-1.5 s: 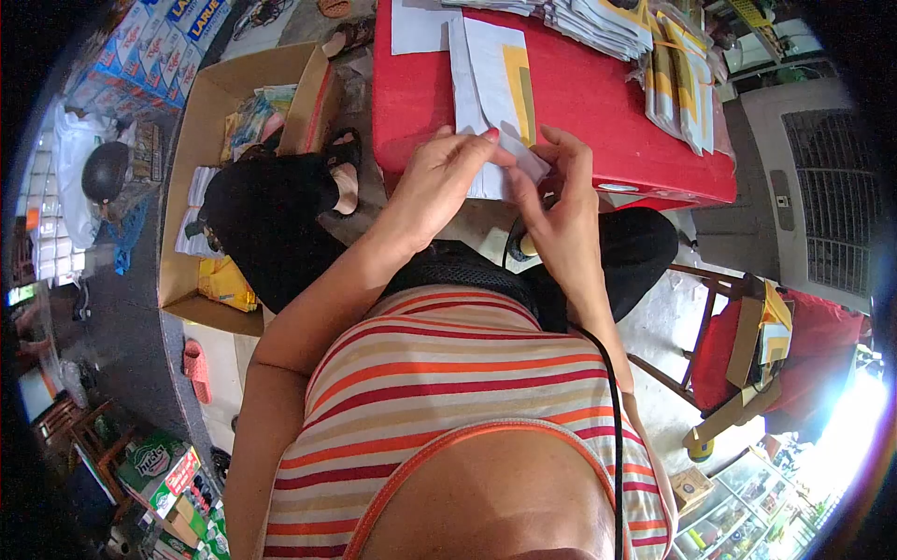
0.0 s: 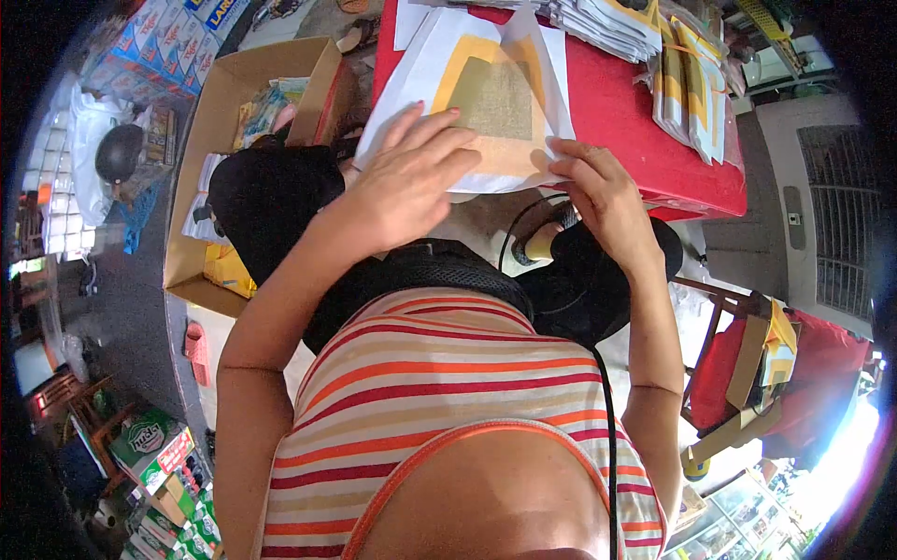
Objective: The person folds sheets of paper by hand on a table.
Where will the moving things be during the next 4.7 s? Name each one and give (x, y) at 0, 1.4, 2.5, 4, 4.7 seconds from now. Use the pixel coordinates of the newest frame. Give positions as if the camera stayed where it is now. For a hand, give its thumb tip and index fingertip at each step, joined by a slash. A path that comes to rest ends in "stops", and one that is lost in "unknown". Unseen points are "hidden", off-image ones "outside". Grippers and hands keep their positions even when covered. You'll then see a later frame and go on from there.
white paper sheet with gold and orange square: (505, 105) (518, 95) (511, 85) (515, 86) (537, 120)
left hand: (445, 194)/(472, 157) (454, 124)/(462, 87) (530, 197)/(538, 144) (534, 164)/(529, 154) (546, 201)/(552, 182)
right hand: (568, 182)/(561, 165) (580, 126)/(590, 138) (569, 126)/(583, 115) (599, 184)/(593, 182) (576, 137)/(617, 110)

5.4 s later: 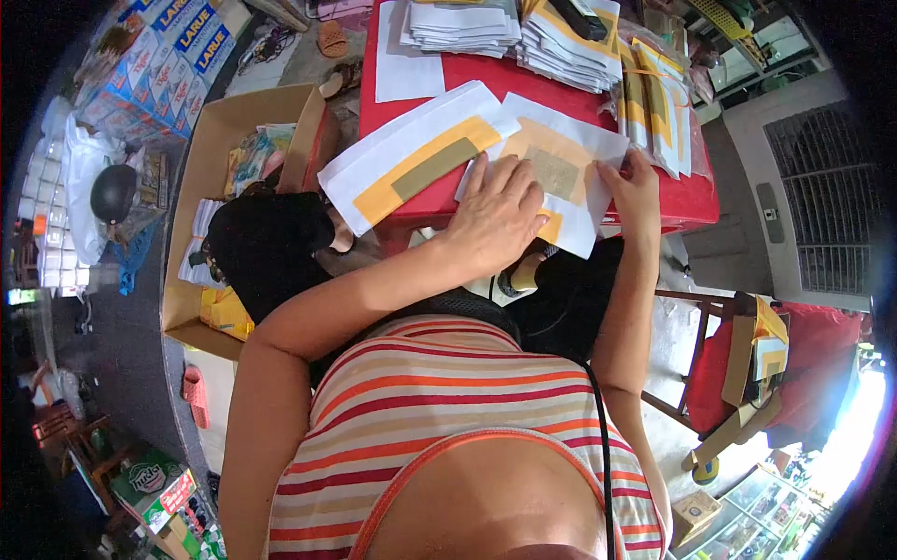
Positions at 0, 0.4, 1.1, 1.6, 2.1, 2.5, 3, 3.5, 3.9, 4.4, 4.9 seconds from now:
white paper sheet with gold and orange square: (549, 171) (554, 164) (561, 156) (554, 161) (549, 164) (543, 165) (539, 167) (540, 172) (538, 174) (536, 169) (535, 165)
stack of half-folded white and gold papers: (416, 154) (396, 135) stops
left hand: (540, 222)/(536, 187) (515, 193)/(523, 161) (521, 141)/(559, 132) (516, 142)/(555, 135) (526, 111)/(531, 91) (542, 96)/(531, 74) (531, 103)/(532, 91) (532, 109)/(549, 99) (539, 124)/(541, 117) (545, 122)/(549, 116) (570, 117)/(550, 89)
right hand: (601, 166)/(607, 155) (601, 173)/(606, 161) (607, 175)/(617, 172) (606, 190)/(609, 168) (595, 201)/(589, 186) (586, 206)/(573, 186) (582, 216)/(569, 191) (578, 220)/(564, 192) (579, 234)/(574, 204) (561, 220)/(546, 189) (567, 217)/(550, 187)

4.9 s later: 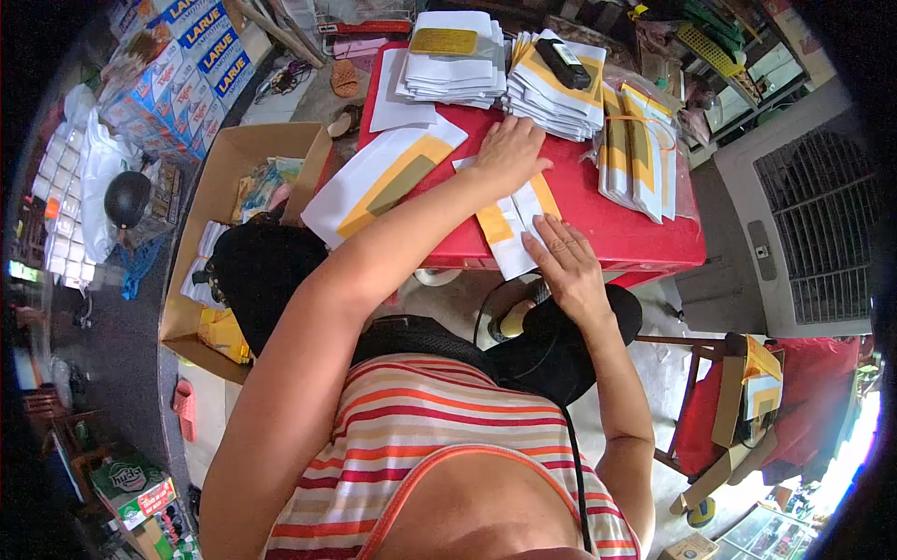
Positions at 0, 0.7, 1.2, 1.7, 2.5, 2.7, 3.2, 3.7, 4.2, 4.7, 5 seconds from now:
white paper sheet with gold and orange square: (514, 213) (547, 190) (481, 11) (556, 48) (558, 71) stops
stack of half-folded white and gold papers: (384, 178) (384, 178) (384, 178) (384, 178) (384, 178) (385, 188) (418, 181) (417, 188) (412, 190) (416, 186) (422, 190)
black stapler: (562, 63) (562, 63) (562, 63) (623, 66) (560, 58) stops
left hand: (552, 166)/(535, 139) (484, 197)/(491, 188) (440, 46)/(453, 38) (533, 52)/(542, 48) (326, 168)/(327, 155) (338, 207)/(346, 193) (391, 223)/(407, 207) unknown
right hand: (545, 263)/(527, 234) (610, 181)/(612, 192) (590, 44)/(606, 37) (607, 72)/(635, 63) (560, 152)/(564, 142) (441, 218)/(446, 208) (391, 251)/(406, 227) (412, 254)/(416, 241) (415, 249)/(417, 235) (421, 253)/(421, 243) (420, 254)/(424, 247)

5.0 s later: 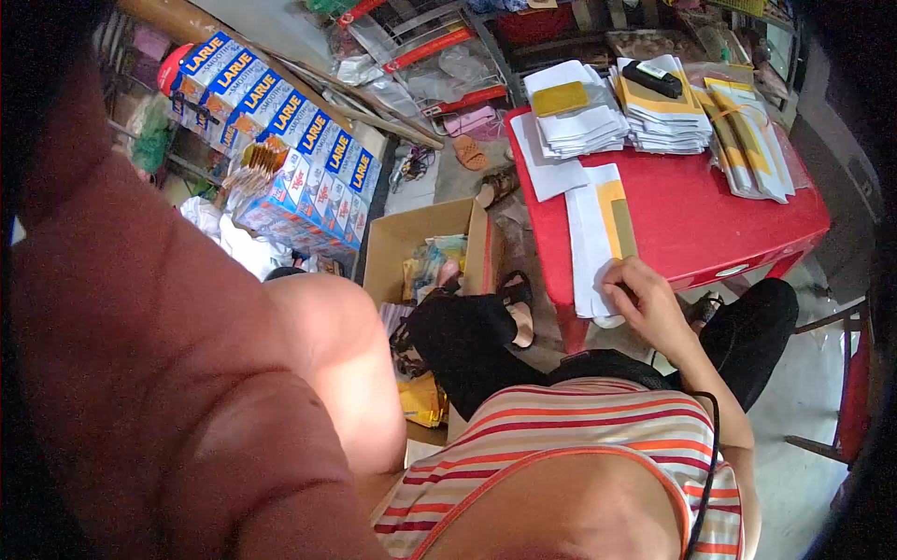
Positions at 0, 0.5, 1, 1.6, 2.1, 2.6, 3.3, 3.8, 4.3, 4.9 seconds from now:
stack of half-folded white and gold papers: (603, 235) (579, 234) (574, 239) (587, 235) stops
left hand: (215, 225)/(149, 170) (267, 281)/(218, 219) (483, 262)/(498, 248) (589, 290)/(591, 274) (584, 295)/(589, 279) (584, 296)/(588, 282) (580, 273)/(593, 256) (582, 277)/(597, 264) (581, 279)/(597, 267) (580, 290)/(604, 261)
right hand: (612, 291)/(614, 285) (600, 324)/(598, 291) (610, 308)/(611, 289) (624, 294)/(632, 288) (625, 294)/(635, 288) (630, 292)/(643, 287) (631, 294)/(643, 288) (629, 297)/(643, 290) (627, 297)/(643, 291) (624, 299)/(619, 267)

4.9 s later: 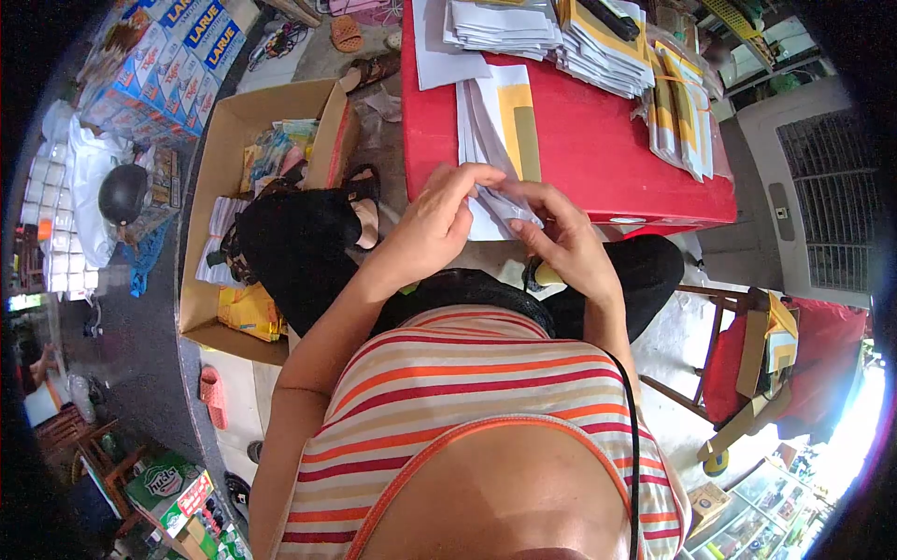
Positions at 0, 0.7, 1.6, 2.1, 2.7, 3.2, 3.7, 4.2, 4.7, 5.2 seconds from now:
white paper sheet with gold and orange square: hidden (506, 147) (510, 149) (526, 151) (565, 148) (565, 149) (538, 153) (543, 152) (549, 141) (540, 139)
stack of half-folded white and gold papers: (499, 143) (485, 147) (488, 146) (496, 144) (520, 137) (523, 141) (491, 143) (470, 137) stops
left hand: (457, 203)/(495, 174) (452, 204)/(489, 174) (456, 204)/(494, 173) (505, 227)/(516, 208) (545, 260)/(566, 206) (530, 245)/(561, 207) (447, 234)/(481, 204) (506, 232)/(510, 207) (503, 159)/(494, 131) (566, 232)/(565, 182)
right hand: (513, 225)/(513, 187) (507, 230)/(522, 222) (508, 234)/(533, 231) (554, 212)/(557, 197) (580, 250)/(582, 211) (605, 226)/(589, 201) (606, 221)/(595, 202) (610, 211)/(603, 195) (601, 172)/(608, 183) (595, 168)/(602, 174)

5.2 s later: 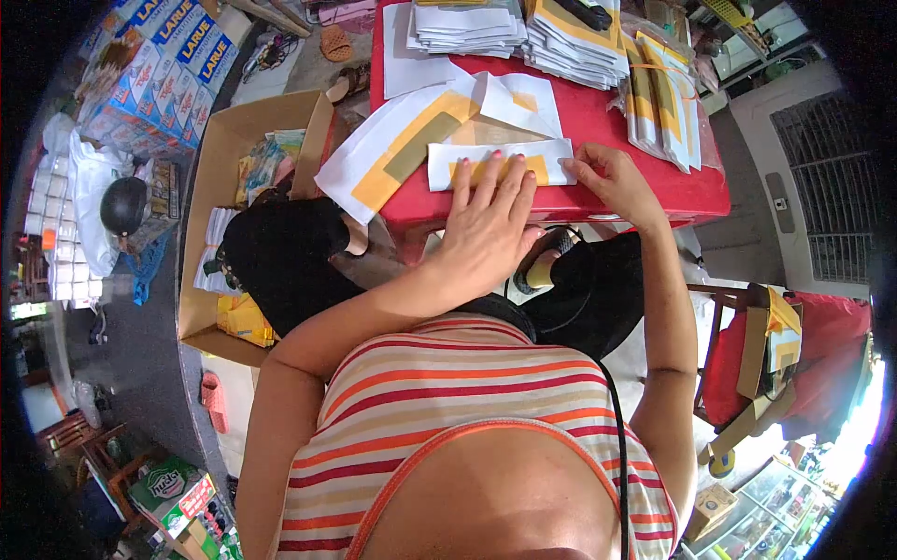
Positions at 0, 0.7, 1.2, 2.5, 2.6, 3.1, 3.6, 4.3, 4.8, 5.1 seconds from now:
white paper sheet with gold and orange square: (506, 137) (507, 138) (504, 136) (505, 136) (505, 135) (523, 155) (518, 161) (560, 175) (547, 158) (549, 161)
left hand: (535, 231)/(531, 179) (526, 234)/(531, 179) (521, 218)/(533, 178) (533, 199)/(535, 181) (536, 202)/(537, 187) (539, 229)/(543, 217) (543, 226)/(552, 199) (515, 219)/(531, 198) (509, 204)/(523, 184) (535, 204)/(530, 180)
right hand: (566, 163)/(577, 169) (668, 144)/(683, 111) unknown

